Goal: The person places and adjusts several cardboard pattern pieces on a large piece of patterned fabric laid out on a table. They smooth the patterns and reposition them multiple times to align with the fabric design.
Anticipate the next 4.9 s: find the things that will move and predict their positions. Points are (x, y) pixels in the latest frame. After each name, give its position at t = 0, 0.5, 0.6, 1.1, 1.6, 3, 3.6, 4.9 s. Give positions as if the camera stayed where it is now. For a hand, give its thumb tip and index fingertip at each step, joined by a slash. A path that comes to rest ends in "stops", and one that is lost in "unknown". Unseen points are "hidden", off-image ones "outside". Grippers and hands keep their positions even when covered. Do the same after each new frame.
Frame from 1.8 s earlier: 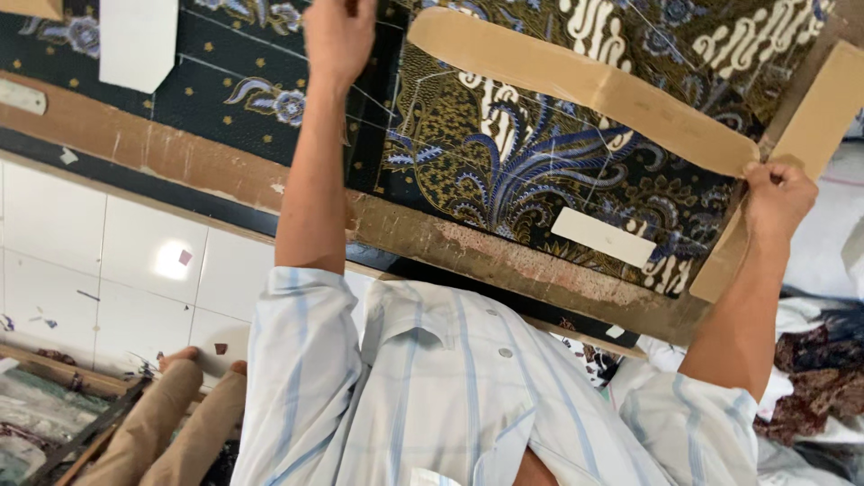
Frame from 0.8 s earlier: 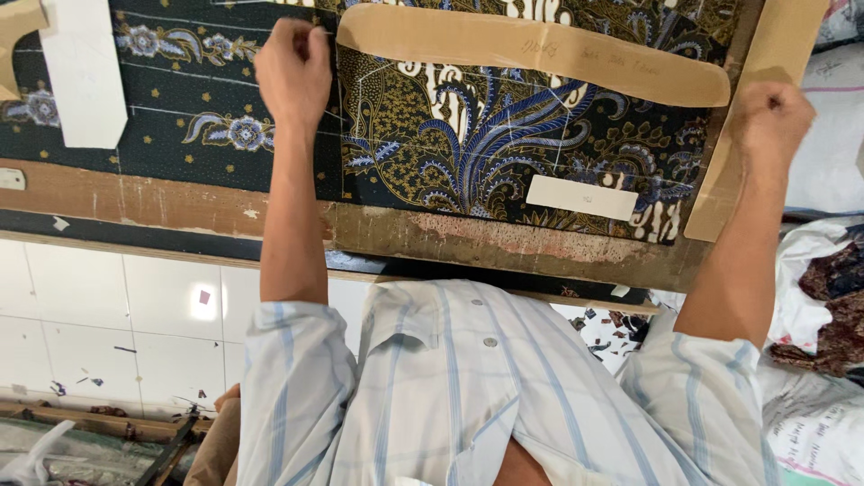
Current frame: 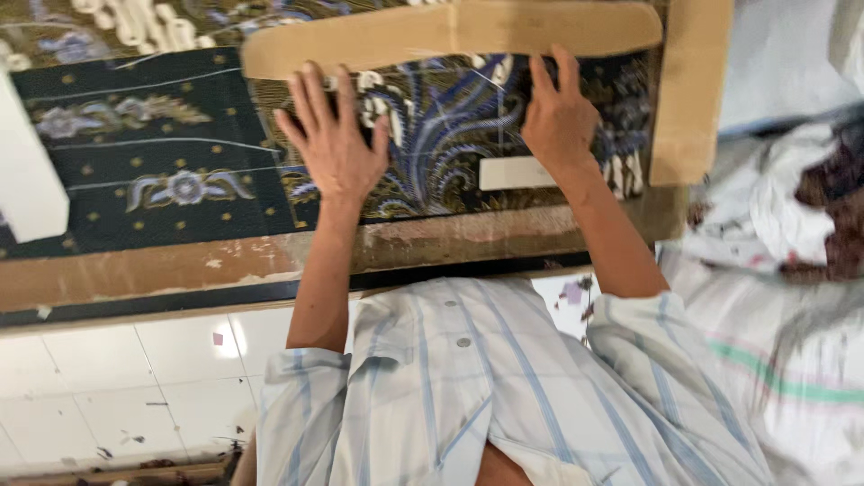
wide white pattern piece with clipped corners: (24, 169) (24, 169) (24, 169) outside outside outside outside hidden
cardboard collar pattern with flared ends: hidden hidden hidden hidden hidden hidden outside (34, 43)
left hand: (384, 114)/(341, 67) (264, 219)/(233, 203) (221, 252)/(188, 240) outside outside outside outside outside
right hand: (541, 89)/(537, 61) (455, 106)/(450, 90) (382, 139)/(374, 124) outside/(24, 114) outside outside outside (293, 30)/(296, 30)

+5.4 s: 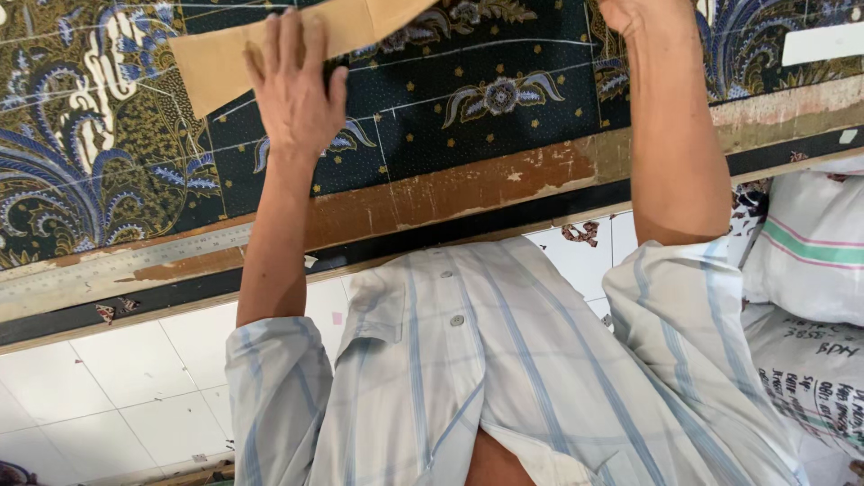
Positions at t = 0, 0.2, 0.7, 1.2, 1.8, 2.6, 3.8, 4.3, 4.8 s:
cardboard collar pattern with flared ends: (367, 19) (371, 14) (369, 26) (367, 18) (359, 22) (376, 29) (254, 50) (235, 54) (353, 33)
left hand: (343, 71)/(319, 21) (362, 74)/(338, 24) (371, 78)/(346, 22) (378, 77)/(352, 25) (369, 79)/(343, 28) (367, 81)/(347, 36) (350, 84)/(339, 55) (348, 71)/(341, 53) (358, 73)/(355, 32)

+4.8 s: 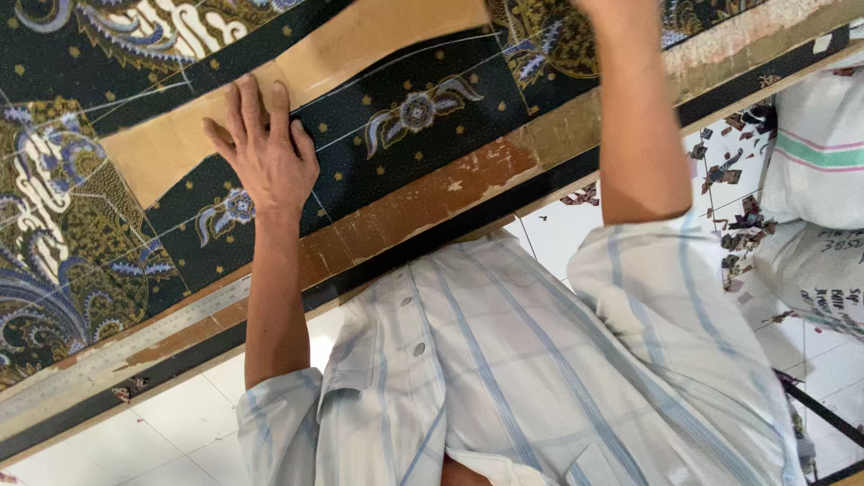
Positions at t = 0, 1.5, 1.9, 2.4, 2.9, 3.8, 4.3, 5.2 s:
left hand: (296, 122)/(280, 84) (511, 26)/outside outside outside outside outside outside outside
right hand: (435, 1)/outside outside outside outside outside unknown

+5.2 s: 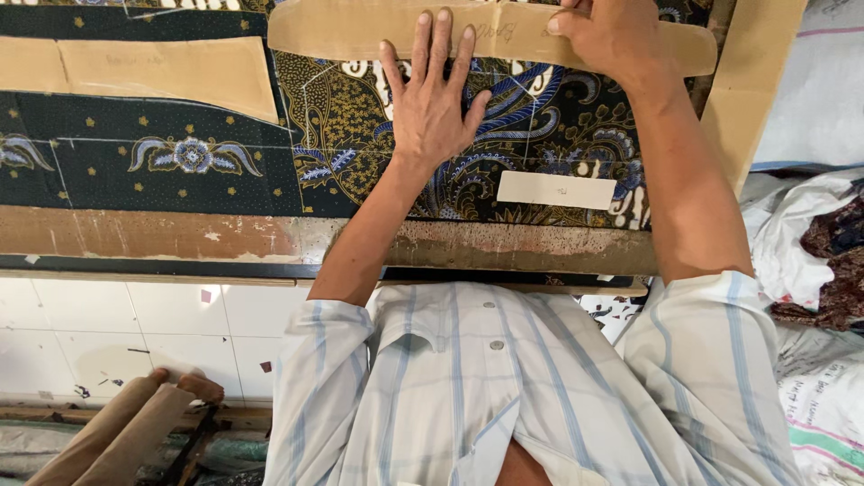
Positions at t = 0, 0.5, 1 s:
long rounded cardboard strip: (493, 30) (498, 32) (513, 35)
left hand: (486, 85)/(469, 25) (491, 86)/(471, 23) (454, 76)/(425, 21)
right hand: (562, 25)/(570, 16) (565, 25)/(579, 18) (587, 30)/(598, 19)

